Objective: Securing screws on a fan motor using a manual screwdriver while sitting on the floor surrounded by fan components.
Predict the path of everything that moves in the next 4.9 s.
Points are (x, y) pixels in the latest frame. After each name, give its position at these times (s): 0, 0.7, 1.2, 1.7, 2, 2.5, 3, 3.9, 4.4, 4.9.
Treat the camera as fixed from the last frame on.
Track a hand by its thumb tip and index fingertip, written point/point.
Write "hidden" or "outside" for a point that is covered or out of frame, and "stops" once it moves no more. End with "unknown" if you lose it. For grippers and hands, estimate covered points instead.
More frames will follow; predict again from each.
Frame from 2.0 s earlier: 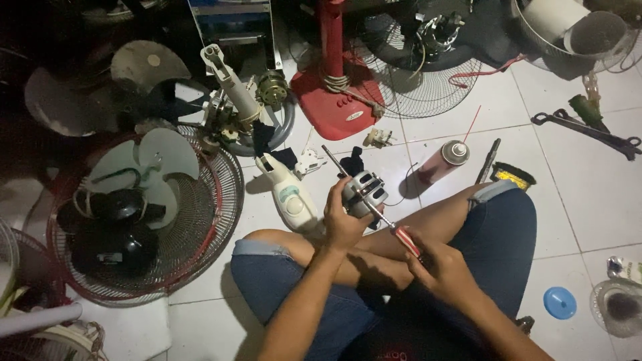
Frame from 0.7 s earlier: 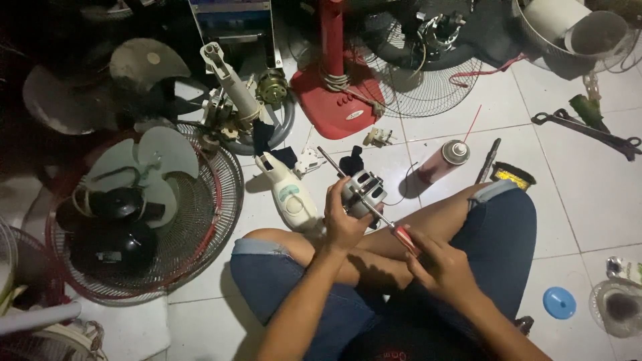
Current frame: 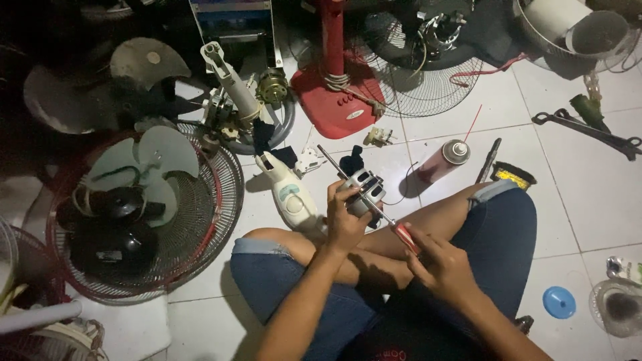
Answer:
left hand: (379, 208)/(357, 189) (378, 206)/(348, 178) (380, 205)/(347, 178) (381, 205)/(348, 178) (380, 207)/(349, 180) (379, 206)/(347, 179) (377, 206)/(345, 181) (375, 204)/(343, 178) (378, 206)/(345, 179) (378, 204)/(341, 183)
right hand: (409, 257)/(408, 225) (409, 258)/(409, 226) (409, 255)/(407, 224) (424, 246)/(414, 249) (409, 255)/(412, 241) (415, 243)/(408, 252) (407, 251)/(413, 235) (419, 234)/(411, 255) (415, 241)/(407, 243) (404, 246)/(408, 238)

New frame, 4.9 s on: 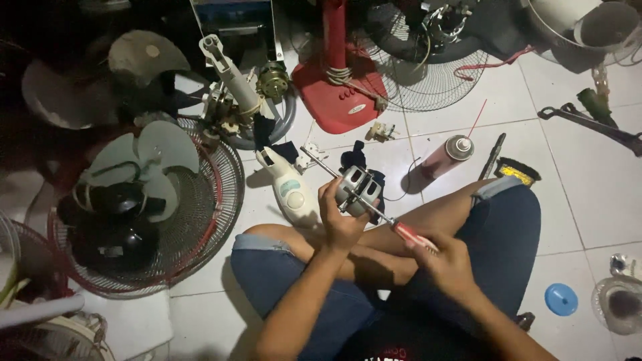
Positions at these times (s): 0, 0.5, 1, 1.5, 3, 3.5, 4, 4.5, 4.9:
silver fan motor: (358, 191) (357, 191) (356, 191) (380, 201) (382, 207) (362, 194) (363, 194) (359, 194) (368, 198)
red-handled screwdriver: (397, 227) (396, 226) (395, 233) (419, 193) (402, 189) (405, 235) (400, 232) (398, 232) (433, 218)
left hand: (380, 200)/(343, 180) (381, 201)/(342, 181) (379, 197)/(344, 177) (394, 213)/(376, 191) (399, 227)/(374, 186) (383, 210)/(351, 178) (383, 207)/(350, 177) (380, 206)/(347, 176) (392, 211)/(358, 182)
right hand: (406, 243)/(410, 236) (409, 242)/(409, 241) (402, 257)/(405, 259) (381, 220)/(403, 203) (406, 205)/(396, 209) (418, 255)/(415, 239) (415, 255)/(414, 243) (417, 250)/(405, 238) (402, 234)/(408, 231)

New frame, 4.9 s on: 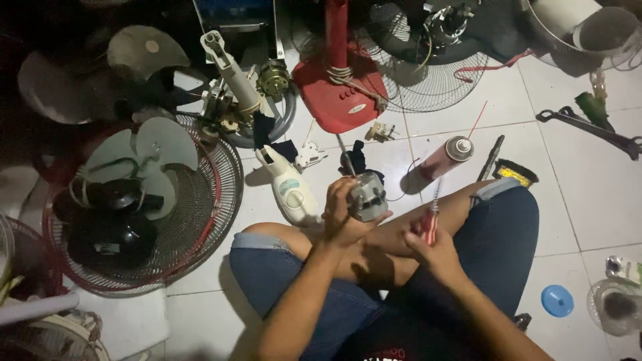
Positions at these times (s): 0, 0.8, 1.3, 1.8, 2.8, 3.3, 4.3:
silver fan motor: (367, 197) (391, 209) (376, 203) (387, 203) (385, 192) (401, 195) (389, 204)
red-handled screwdriver: (432, 218) (427, 193) (424, 191) (417, 192) (418, 186) (414, 162) (405, 183)
left hand: (392, 210)/(357, 180) (396, 236)/(383, 185) (391, 220)/(368, 183) (404, 226)/(377, 180) (399, 224)/(368, 169) (356, 194)/(357, 172) (368, 200)/(372, 191)
right hand: (401, 234)/(407, 230) (397, 227)/(403, 216) (410, 209)/(409, 203) (404, 208)/(397, 202) (397, 209)/(401, 199) (431, 207)/(388, 199) (414, 204)/(399, 205)

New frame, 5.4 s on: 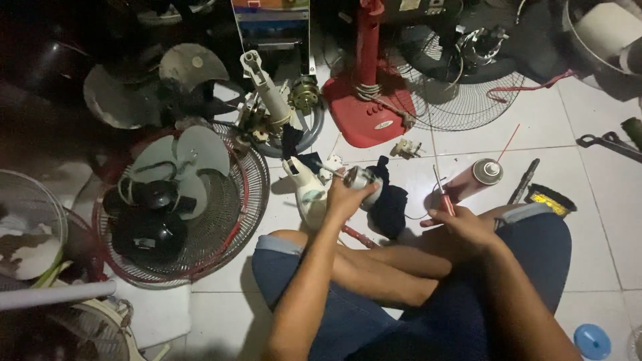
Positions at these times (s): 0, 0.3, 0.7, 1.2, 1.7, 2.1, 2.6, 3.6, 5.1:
silver fan motor: (361, 183) (357, 161) (354, 159) (347, 156) (343, 156) stops
red-handled screwdriver: (445, 199) (440, 196) (429, 194) (425, 194) (426, 194) (438, 189) (443, 193) (435, 193) (461, 198)
small black rag: (380, 169) (380, 169) (380, 169) (380, 169) (380, 169) (380, 169) (367, 181) (320, 190) (320, 190)
large black rag: (388, 211) (388, 211) (388, 211) (388, 211) (388, 211) (388, 211) (388, 211) (388, 211) (382, 196)
left hand: (378, 188)/(346, 173) (376, 154)/(346, 153) (379, 142)/(359, 154) (372, 137)/(346, 147) (363, 138)/(337, 146) (391, 158)/(383, 146) (382, 166)/(372, 175) (385, 212)/(381, 194) (371, 156)/(376, 161)
right hand: (423, 210)/(437, 220) (420, 218)/(433, 216) (419, 218)/(429, 213) (417, 219)/(426, 213) (418, 219)/(429, 214) (422, 209)/(433, 209) (428, 210)/(435, 212) (417, 210)/(427, 210) (467, 218)/(461, 203)

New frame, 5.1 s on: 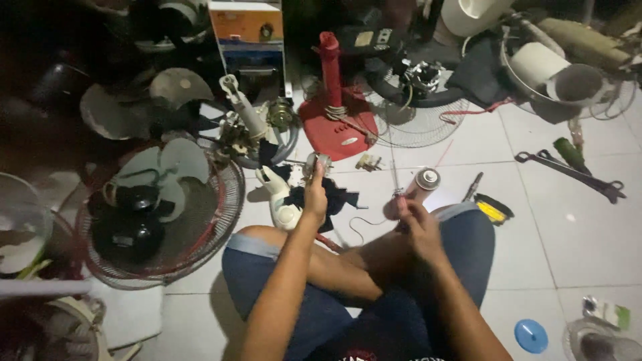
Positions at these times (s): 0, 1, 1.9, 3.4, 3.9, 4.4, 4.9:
red-handled screwdriver: (399, 198) (485, 223) hidden hidden hidden hidden hidden
large black rag: (337, 199) (364, 183) (353, 192) (320, 217) (300, 233) (290, 248) (355, 198)
left hand: (317, 159)/(327, 165) (356, 173)/(355, 164) (341, 194)/(346, 186) (280, 208)/(315, 186) (290, 203)/(310, 181) (281, 203)/(320, 178) (306, 198)/(315, 191)
right hand: (404, 215)/(400, 202) (482, 220)/(488, 233) (474, 246)/(475, 247) (336, 196)/(335, 162) (316, 222)/(312, 205) (307, 246)/(297, 215) (362, 208)/(358, 196)

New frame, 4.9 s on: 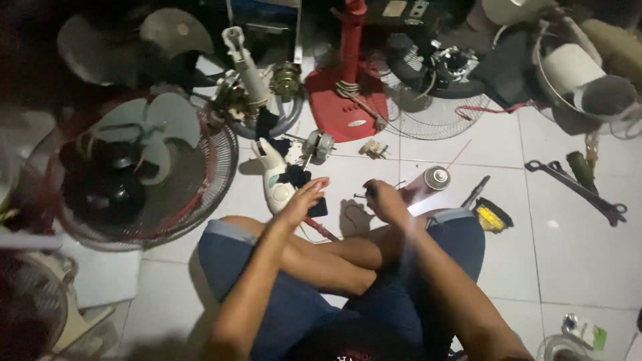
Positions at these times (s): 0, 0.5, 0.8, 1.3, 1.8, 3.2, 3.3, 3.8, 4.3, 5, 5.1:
large black rag: (371, 192) (370, 163) stops
cream plastic fan gearbox: (373, 149) (373, 149) (375, 151) (374, 150) (348, 169) (351, 178) (351, 177) (349, 179) stops
left hand: (318, 183)/(326, 177) (339, 173)/(334, 188) (340, 178)/(338, 176) (337, 179)/(336, 179) (334, 172)/(334, 163) (339, 176)/(340, 170) (338, 174)/(340, 169) (336, 179)/(336, 176) (339, 181)/(337, 178) (335, 182)/(331, 171) (336, 182)/(331, 172)
right hand: (368, 200)/(367, 187) (390, 154)/(398, 141) (388, 155)/(390, 154) (383, 155)/(382, 158) (360, 171)/(357, 177) (350, 182)/(356, 167) (349, 179)/(354, 167) (348, 176)/(353, 179) stops

